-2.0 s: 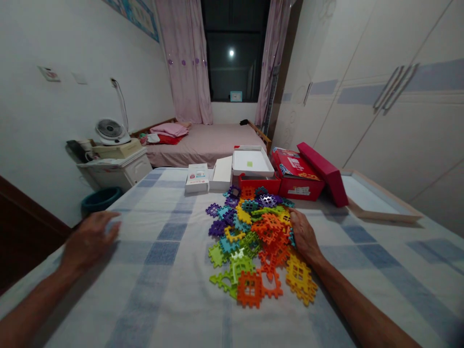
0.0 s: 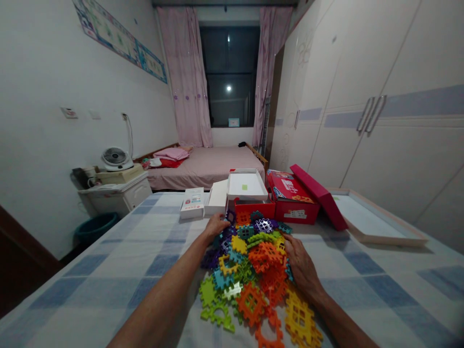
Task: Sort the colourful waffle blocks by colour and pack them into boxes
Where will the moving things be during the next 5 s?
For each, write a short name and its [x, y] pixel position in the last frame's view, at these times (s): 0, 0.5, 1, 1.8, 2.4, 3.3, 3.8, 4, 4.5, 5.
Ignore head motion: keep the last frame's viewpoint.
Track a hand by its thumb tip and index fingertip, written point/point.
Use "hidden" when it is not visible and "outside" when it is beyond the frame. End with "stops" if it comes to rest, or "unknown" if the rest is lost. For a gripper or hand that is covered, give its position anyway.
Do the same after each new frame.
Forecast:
pile of colourful waffle blocks: [255, 268] [256, 267] [255, 274] [259, 275] [260, 274] [257, 277] stops
pair of purple waffle blocks: hidden hidden hidden hidden hidden hidden [308, 239] [289, 241] [334, 239] [364, 258]
left hand: [229, 224]/[228, 218] [240, 223]/[238, 221] [271, 232]/[275, 223] [252, 238]/[250, 225] [242, 240]/[240, 228] [217, 230]/[219, 230] [218, 233]/[220, 233] stops
right hand: [287, 244]/[280, 237] [287, 245]/[279, 239] [287, 245]/[281, 236] [287, 245]/[280, 235] [309, 235]/[298, 234] [311, 260]/[306, 246] [304, 245]/[301, 230] [289, 241]/[287, 232] [330, 239]/[335, 233] [283, 226]/[281, 221]

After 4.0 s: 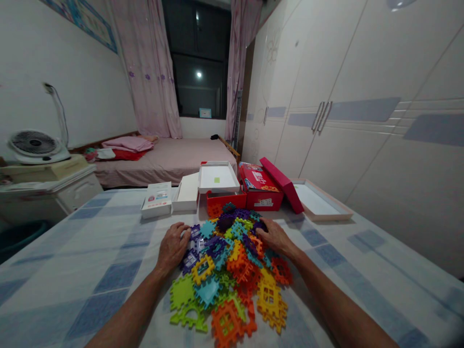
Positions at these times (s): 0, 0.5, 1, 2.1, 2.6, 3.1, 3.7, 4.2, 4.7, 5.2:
pair of purple waffle blocks: [260, 227] [295, 220] [316, 233] stops
bunch of purple waffle blocks: [227, 220] [227, 220] [227, 220] [233, 208] [301, 230] stops
handful of purple waffle blocks: hidden hidden hidden hidden hidden [241, 213] [248, 206] [248, 219] [230, 213] [250, 230]
right hand: [259, 227]/[257, 219] [292, 220]/[295, 215] [254, 214]/[252, 209] [243, 209]/[242, 198] [306, 220]/[305, 213] [244, 217]/[243, 208] [254, 204]/[251, 206] [254, 210]/[250, 212] [232, 210]/[233, 209] [250, 224]/[249, 225]

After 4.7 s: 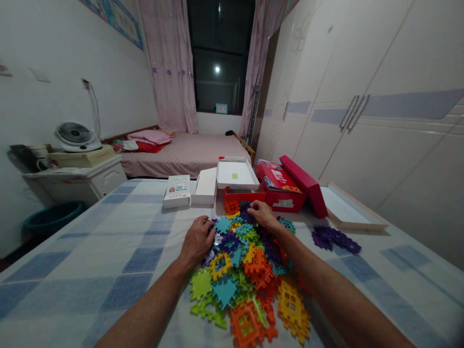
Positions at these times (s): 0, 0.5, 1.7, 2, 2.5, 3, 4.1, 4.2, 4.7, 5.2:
handful of purple waffle blocks: [248, 212] [271, 232] [373, 270] stops
small stack of purple waffle blocks: hidden hidden [272, 253] [272, 253] [272, 253] [272, 253] [277, 257] [281, 251] [344, 233] hidden
right hand: [250, 209]/[251, 208] [270, 225]/[269, 226] [279, 227]/[277, 214] [282, 218]/[282, 207] [293, 241]/[282, 233] [283, 233]/[275, 227] [278, 253]/[273, 251] [282, 248]/[278, 246] [343, 228]/[342, 223] [304, 228]/[299, 224]

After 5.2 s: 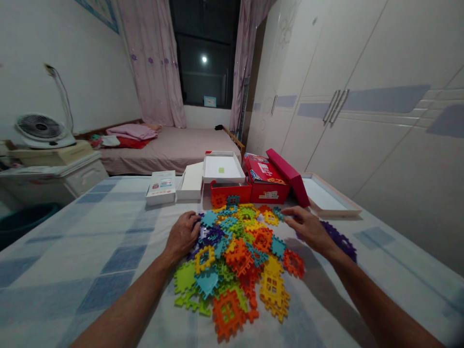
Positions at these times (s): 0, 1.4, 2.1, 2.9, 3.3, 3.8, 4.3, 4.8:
cluster of purple waffle blocks: [210, 236] [202, 230] [198, 228] [191, 226] [191, 221] [193, 232] [206, 218] [200, 222]
left hand: [199, 223]/[202, 220] [191, 217]/[196, 212] [190, 217]/[196, 213] [188, 216]/[192, 207] [184, 209]/[191, 208] [184, 208]/[190, 209] [186, 209]/[191, 209] [190, 209]/[195, 206]
right hand: [286, 217]/[282, 214] [217, 234]/[209, 228] [207, 235]/[207, 227] [201, 226]/[196, 222] [200, 219]/[195, 212] [196, 230]/[198, 224] [205, 217]/[207, 219] [206, 213]/[208, 215]

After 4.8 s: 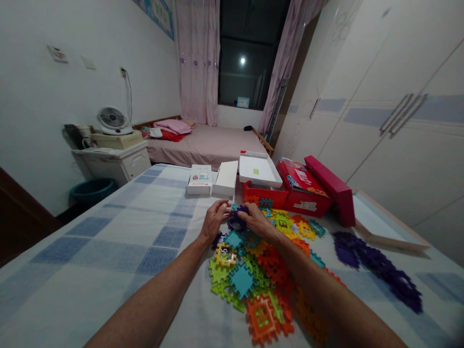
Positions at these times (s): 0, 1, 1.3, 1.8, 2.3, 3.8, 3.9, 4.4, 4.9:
cluster of purple waffle blocks: [238, 218] [246, 216] [309, 217] [386, 279] stops
left hand: [226, 204]/[229, 202] [230, 210]/[228, 203] [228, 211]/[226, 203] [219, 206]/[218, 201] [211, 203]/[213, 200] [216, 203]/[218, 202] [217, 203]/[219, 202] stops
right hand: [240, 211]/[241, 213] [240, 213]/[240, 213] [298, 213]/[298, 207] [338, 230]/[333, 225] [222, 236]/[216, 231] [341, 249]/[333, 235] [310, 270]/[304, 243] [248, 265]/[244, 239] [309, 277]/[309, 257]

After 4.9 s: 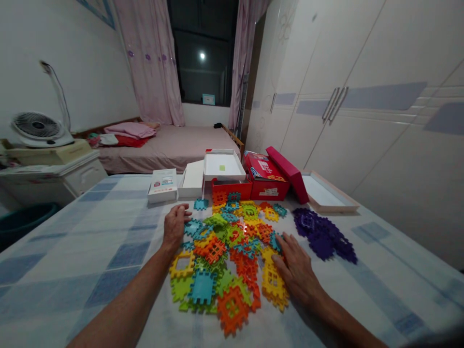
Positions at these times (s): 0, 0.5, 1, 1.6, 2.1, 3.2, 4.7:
teal waffle block: [279, 210] [279, 210] [276, 209] [269, 204] hidden hidden hidden
yellow waffle blocks: hidden hidden hidden [273, 217] [270, 214] [258, 219] [250, 222]
right hand: [275, 255]/[275, 237] [252, 214]/[252, 208] [281, 214]/[276, 207] [278, 203]/[272, 197] [272, 217]/[271, 210] [259, 217]/[260, 215] [251, 222]/[250, 219]

